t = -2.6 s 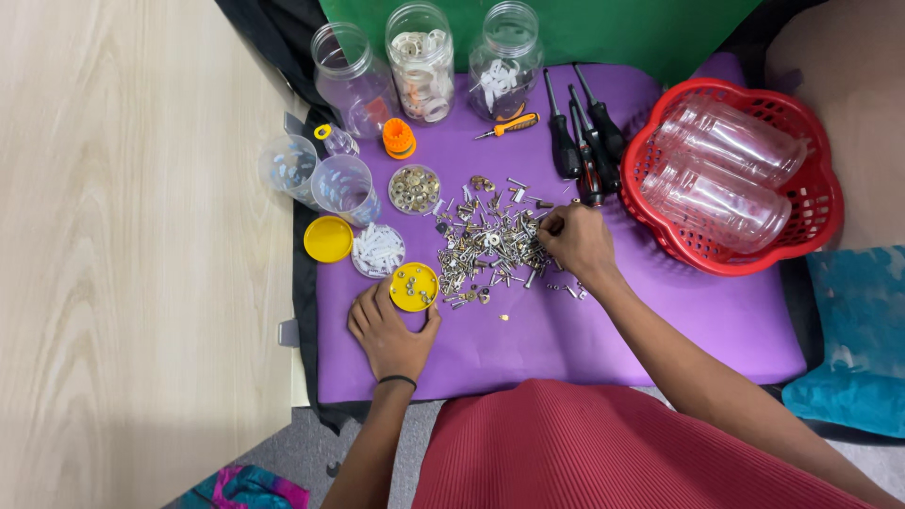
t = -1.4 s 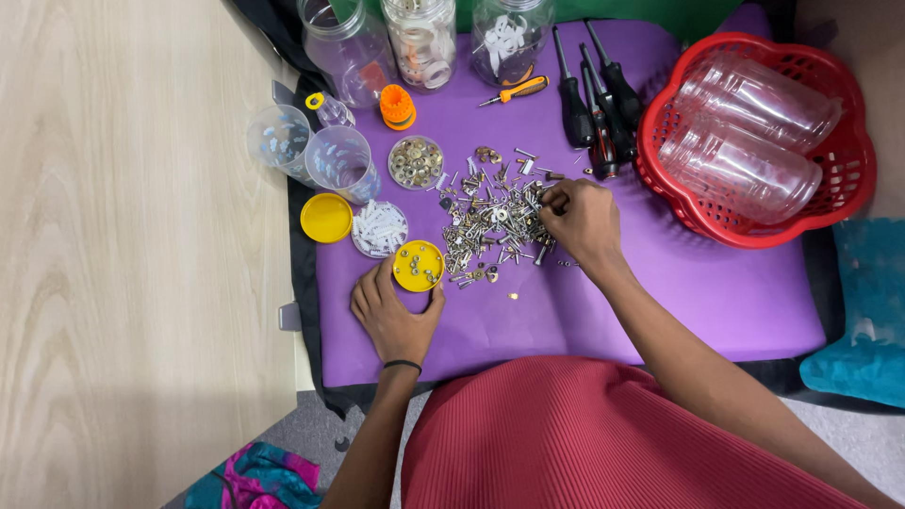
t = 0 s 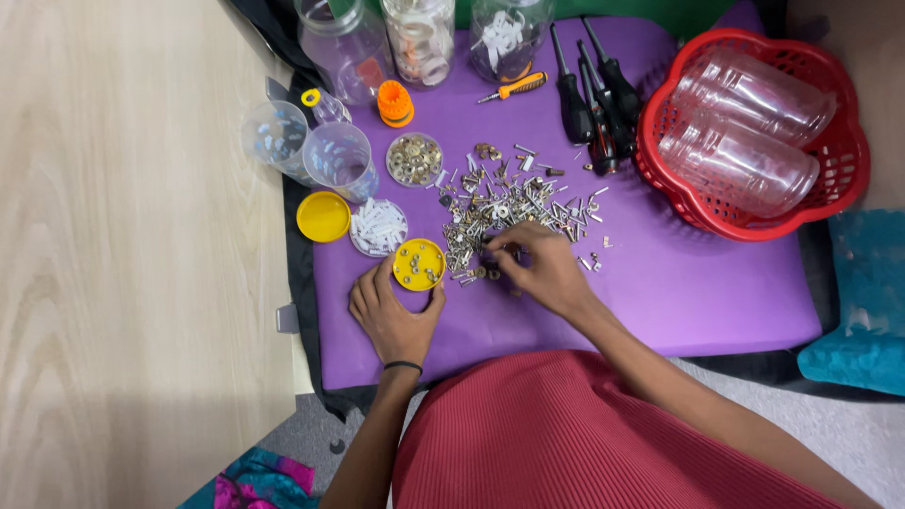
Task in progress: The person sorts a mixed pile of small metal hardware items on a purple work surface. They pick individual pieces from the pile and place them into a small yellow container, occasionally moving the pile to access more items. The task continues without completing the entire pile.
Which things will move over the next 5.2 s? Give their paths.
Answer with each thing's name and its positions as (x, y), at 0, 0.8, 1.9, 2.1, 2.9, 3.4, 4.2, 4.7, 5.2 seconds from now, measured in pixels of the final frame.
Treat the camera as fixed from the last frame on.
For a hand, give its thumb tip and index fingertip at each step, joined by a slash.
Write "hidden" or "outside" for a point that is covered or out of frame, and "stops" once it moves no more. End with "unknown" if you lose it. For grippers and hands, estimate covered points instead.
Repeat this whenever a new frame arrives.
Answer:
right hand: (501, 255)/(495, 246) (572, 201)/(570, 188) (515, 199)/(520, 194) (445, 249)/(449, 241) (526, 185)/(524, 175) (530, 189)/(527, 180) (527, 191)/(528, 194) (428, 268)/(431, 258) (468, 224)/(478, 219)

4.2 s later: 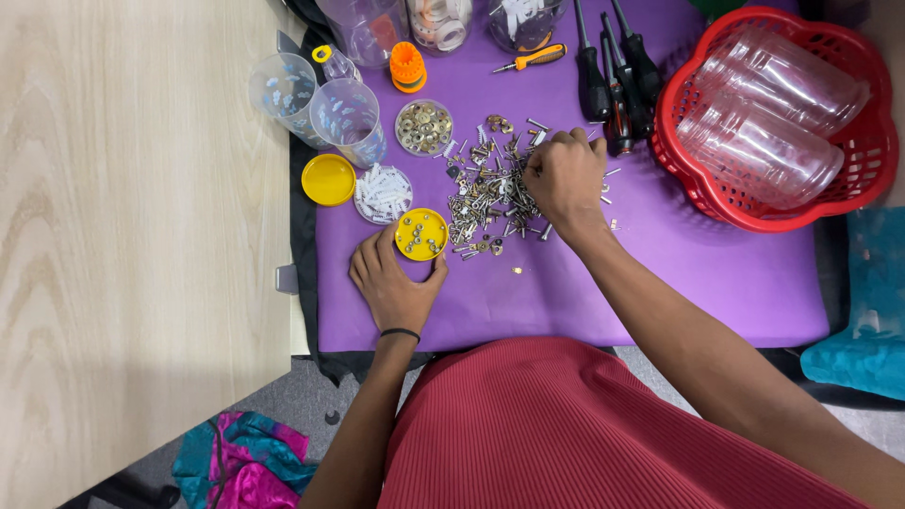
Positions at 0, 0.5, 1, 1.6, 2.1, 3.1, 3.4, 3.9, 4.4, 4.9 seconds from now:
right hand: (537, 168)/(537, 171) (430, 237)/(434, 227) (474, 195)/(485, 192) (535, 169)/(532, 161) (518, 171)/(517, 170) (437, 234)/(438, 222) (494, 195)/(490, 183) (511, 175)/(516, 171) (512, 170)/(513, 170) (453, 216)/(457, 211)

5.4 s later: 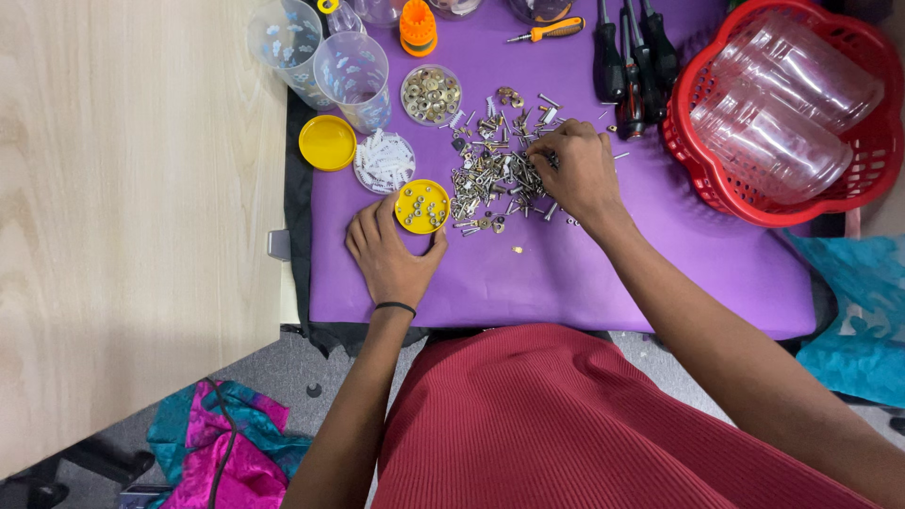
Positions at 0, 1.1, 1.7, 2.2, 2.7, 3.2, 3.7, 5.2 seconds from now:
right hand: (537, 159)/(533, 153) (531, 153)/(532, 145) (433, 204)/(431, 193) (538, 145)/(539, 137) (523, 144)/(524, 136) (500, 156)/(503, 148) (510, 160)/(510, 150) (498, 156)/(503, 152)

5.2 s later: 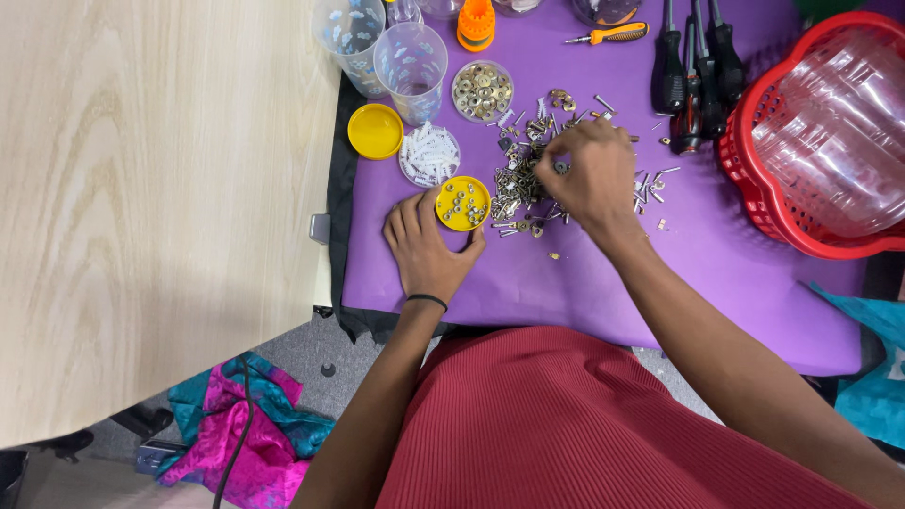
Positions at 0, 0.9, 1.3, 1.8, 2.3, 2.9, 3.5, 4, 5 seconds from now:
pile of mixed metal screws and nuts: (549, 168) (560, 161) (566, 165) (569, 166) (582, 161) (573, 155) (566, 153) (575, 154) (584, 150)
right hand: (549, 161)/(554, 157) (536, 196)/(543, 171) (521, 199)/(529, 150) (512, 198)/(526, 145) (497, 212)/(494, 168) (597, 186)/(639, 143) (519, 200)/(531, 149) (570, 195)/(580, 148) (527, 179)/(536, 175)

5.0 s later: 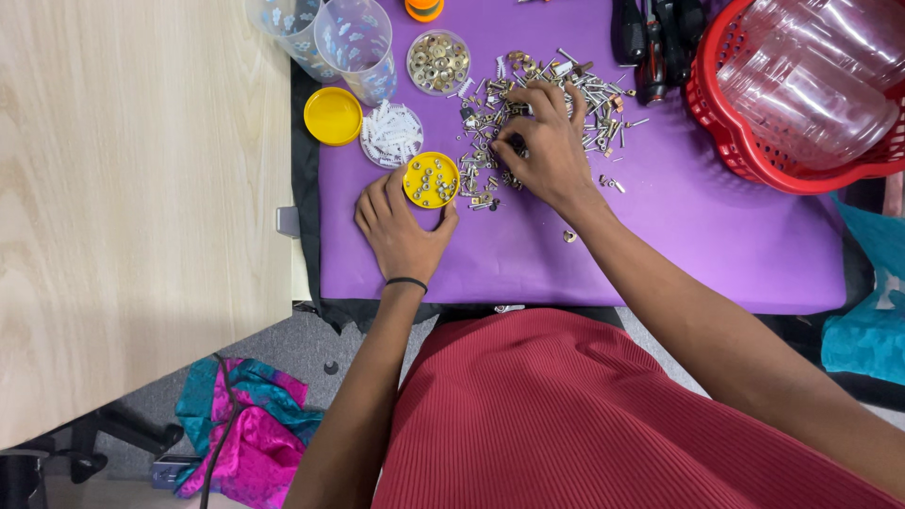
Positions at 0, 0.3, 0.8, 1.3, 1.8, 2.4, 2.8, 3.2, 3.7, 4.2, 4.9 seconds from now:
yellow lid holding small nuts: (430, 180) (428, 180) (429, 181) (430, 180) (429, 181) (431, 179) (420, 184) (410, 190) (410, 190) (411, 189) (405, 195)
left hand: (450, 204)/(402, 169) (451, 203)/(402, 168) (450, 203)/(402, 169) (450, 203)/(401, 169) (450, 201)/(400, 168) (451, 202)/(403, 168) (439, 207)/(394, 176) (433, 210)/(382, 181) (433, 211)/(380, 180) (433, 209)/(382, 180) (431, 213)/(373, 182)
right hand: (496, 150)/(504, 144) (450, 174)/(453, 164) (485, 153)/(491, 139) (491, 139)/(497, 134) (455, 165)/(458, 158) (496, 156)/(496, 144) (521, 152)/(520, 146) (448, 165)/(449, 156) (503, 136)/(496, 128) (494, 205)/(487, 190) (508, 121)/(509, 111)

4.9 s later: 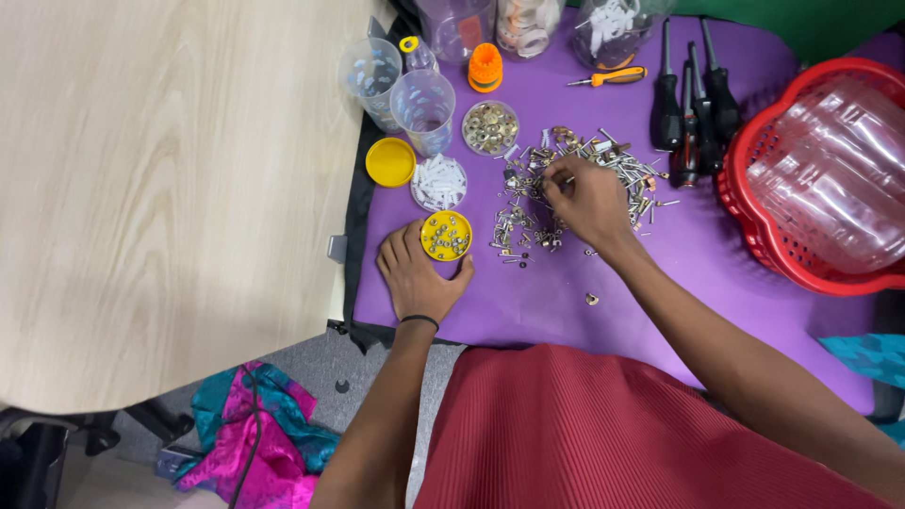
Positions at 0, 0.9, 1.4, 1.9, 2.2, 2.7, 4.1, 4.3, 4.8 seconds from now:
right hand: (549, 183)/(551, 175) (549, 200)/(545, 192) (525, 225)/(527, 207) (531, 211)/(543, 206) (537, 206)/(544, 202) (553, 193)/(553, 187) (505, 140)/(507, 131) (521, 141)/(522, 129) (518, 218)/(525, 204)

